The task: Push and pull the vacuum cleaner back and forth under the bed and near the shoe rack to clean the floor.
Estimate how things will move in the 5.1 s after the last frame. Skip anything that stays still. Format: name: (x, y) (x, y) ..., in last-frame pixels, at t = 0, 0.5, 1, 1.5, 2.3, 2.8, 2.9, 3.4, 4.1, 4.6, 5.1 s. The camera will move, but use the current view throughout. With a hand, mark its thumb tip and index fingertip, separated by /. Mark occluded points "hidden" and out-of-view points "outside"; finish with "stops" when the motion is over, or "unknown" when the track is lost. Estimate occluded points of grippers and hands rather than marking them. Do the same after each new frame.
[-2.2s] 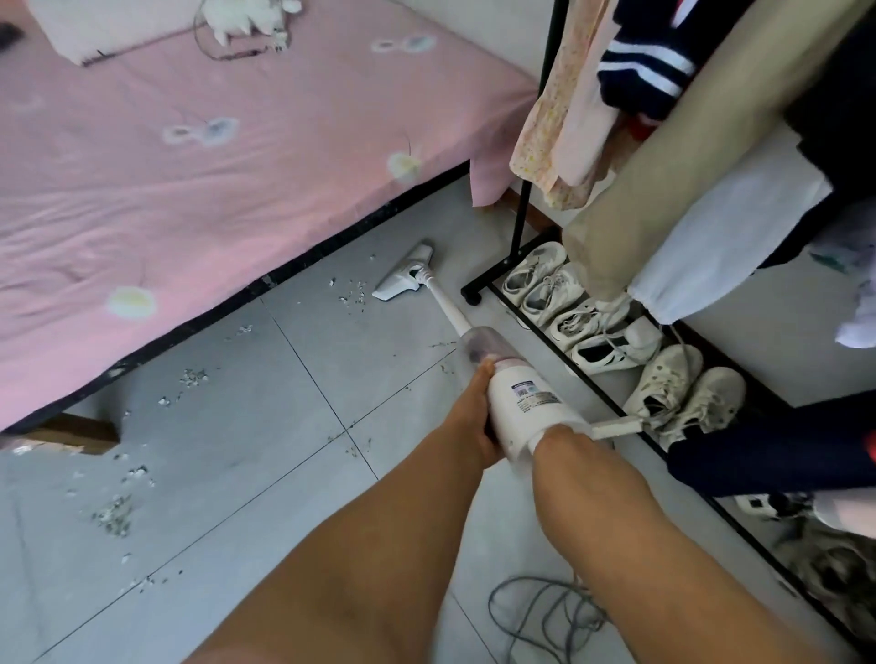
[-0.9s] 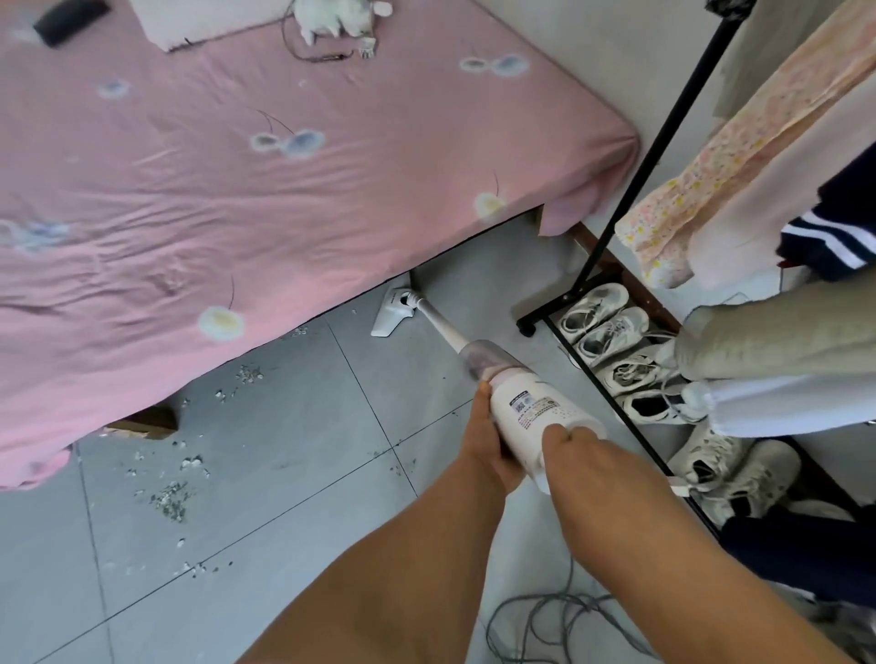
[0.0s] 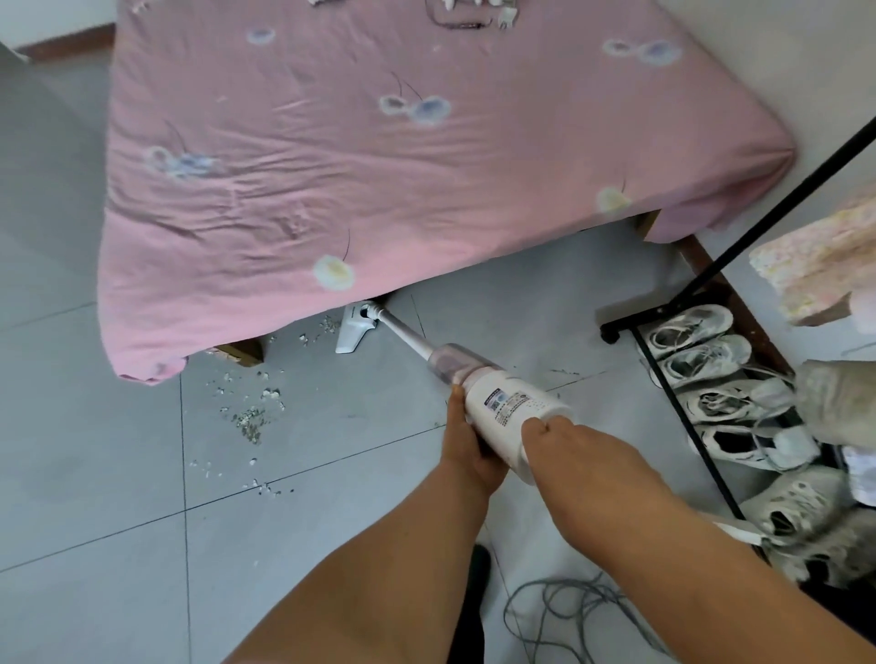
white stick vacuum cleaner: (476, 383) (412, 379) (372, 379) (454, 412) (565, 532) (490, 451) (487, 443) (556, 555) outside (383, 567) (399, 563)
left hand: (466, 376)/(512, 388) (404, 377)/(454, 382) (366, 380)/(416, 383) (442, 400)/(493, 412) (561, 493)/(589, 523) (495, 431)/(516, 463) (491, 425)/(512, 458) (562, 519)/(579, 555) (587, 659)/outside (399, 525)/(438, 547) (410, 521)/(449, 542)
right hand: (549, 470)/(527, 425) (478, 449)/(454, 412) (434, 437)/(409, 401) (537, 485)/(518, 440) outside/(648, 631) (566, 591)/(522, 498) (558, 577)/(518, 486) outside/(611, 617) outside outside/(406, 628) outside/(434, 611)

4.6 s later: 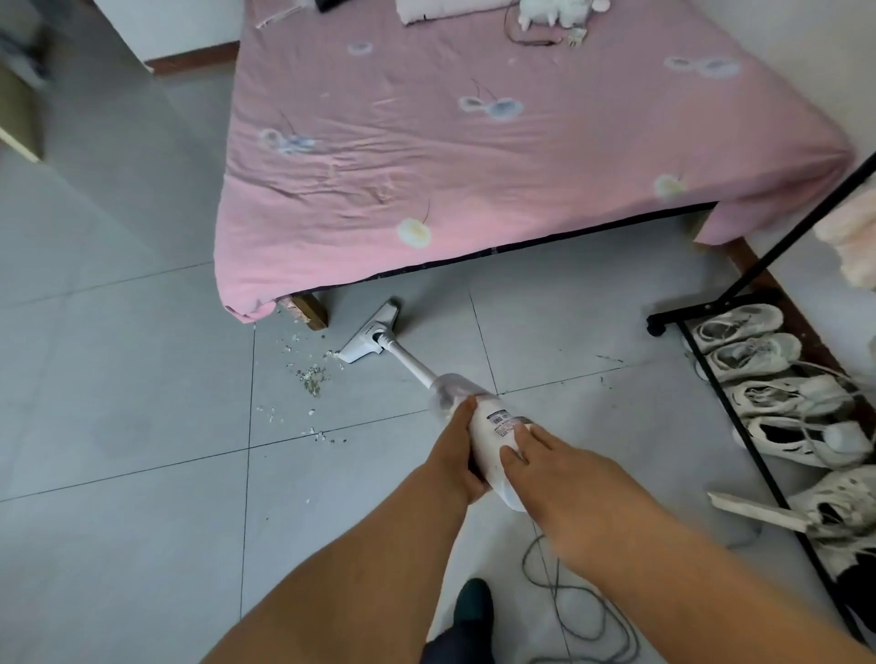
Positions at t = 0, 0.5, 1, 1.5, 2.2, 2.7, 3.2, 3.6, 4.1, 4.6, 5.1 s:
white stick vacuum cleaner: (475, 409) (486, 413) (629, 516) outside outside outside outside outside (843, 612) outside outside
left hand: (484, 392)/(511, 425) (491, 394)/(519, 425) (624, 483)/(651, 523) outside outside outside outside outside (838, 589)/(830, 633) outside outside
right hand: (547, 502)/(502, 432) (581, 506)/(522, 429) outside/(695, 584) outside unknown

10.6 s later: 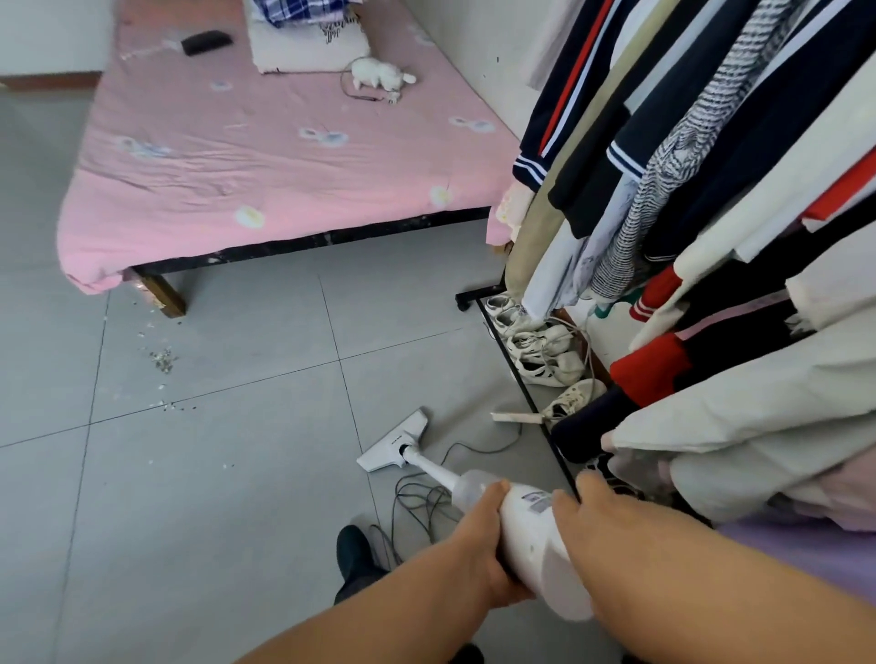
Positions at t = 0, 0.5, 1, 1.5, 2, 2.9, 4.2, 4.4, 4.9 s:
white stick vacuum cleaner: (504, 504) (460, 468) (379, 434) (319, 407) (297, 374) (348, 311) (196, 274) (225, 275) (346, 306)
left hand: (518, 479)/(547, 520) (468, 443)/(500, 475) (393, 417)/(433, 438) (333, 393)/(371, 408) (310, 368)/(339, 390) (364, 301)/(384, 324) (220, 272)/(237, 299) (249, 274)/(263, 302) (362, 304)/(379, 329)

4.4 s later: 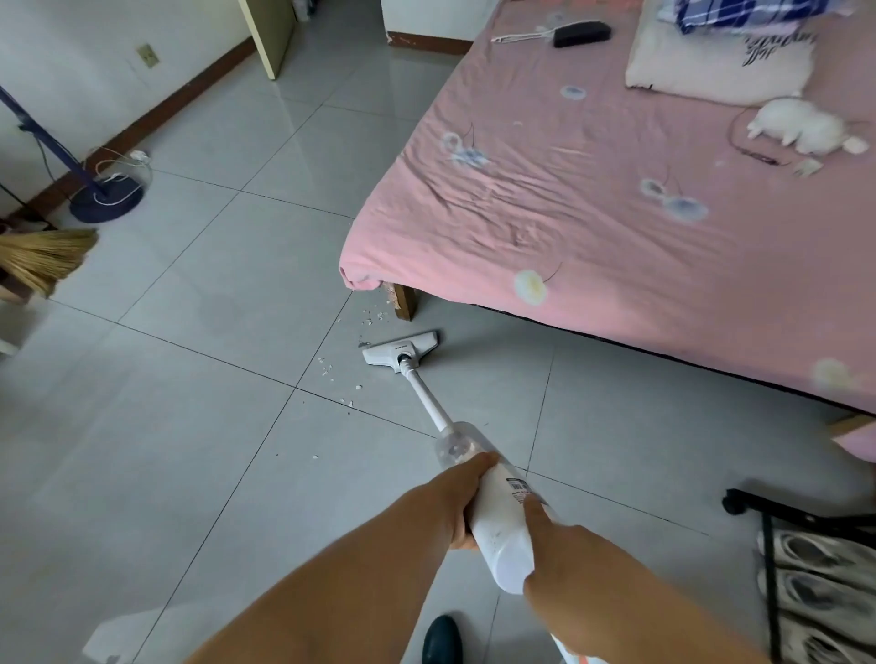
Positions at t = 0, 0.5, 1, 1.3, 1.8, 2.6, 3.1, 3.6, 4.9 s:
white stick vacuum cleaner: (482, 467) outside outside outside outside outside outside outside (343, 462)
left hand: (512, 460)/(505, 498) outside outside outside (766, 653)/outside outside outside outside (372, 441)/(385, 476)
right hand: (533, 557)/(527, 484) outside outside outside outside outside outside outside (392, 551)/(373, 463)

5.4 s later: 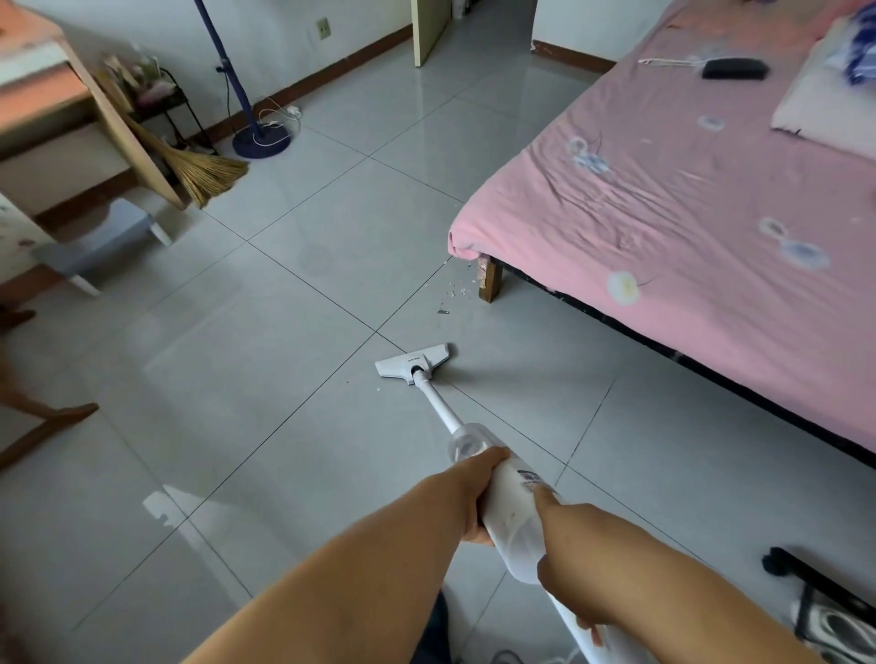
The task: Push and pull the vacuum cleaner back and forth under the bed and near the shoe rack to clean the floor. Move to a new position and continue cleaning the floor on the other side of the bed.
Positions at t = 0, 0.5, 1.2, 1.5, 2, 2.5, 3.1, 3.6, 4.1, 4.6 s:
white stick vacuum cleaner: (493, 464) (517, 617) (366, 420) (379, 398) (419, 388) (385, 284) (298, 297) (299, 212) (307, 178) (252, 172)
left hand: (519, 454)/(514, 494) (535, 569)/(537, 618) (400, 414)/(400, 455) (411, 398)/(407, 436) (453, 398)/(439, 431) (416, 304)/(404, 336) (329, 315)/(316, 346) (320, 235)/(308, 262) (326, 201)/(317, 228) (270, 198)/(263, 220)
right hand: (567, 564)/(540, 470) outside/(564, 626) (407, 479)/(395, 414) (398, 469)/(413, 407) (402, 434)/(421, 411) (345, 290)/(372, 285) (226, 327)/(272, 318) (237, 216)/(289, 207) (254, 162)/(296, 166) (186, 153)/(218, 167)

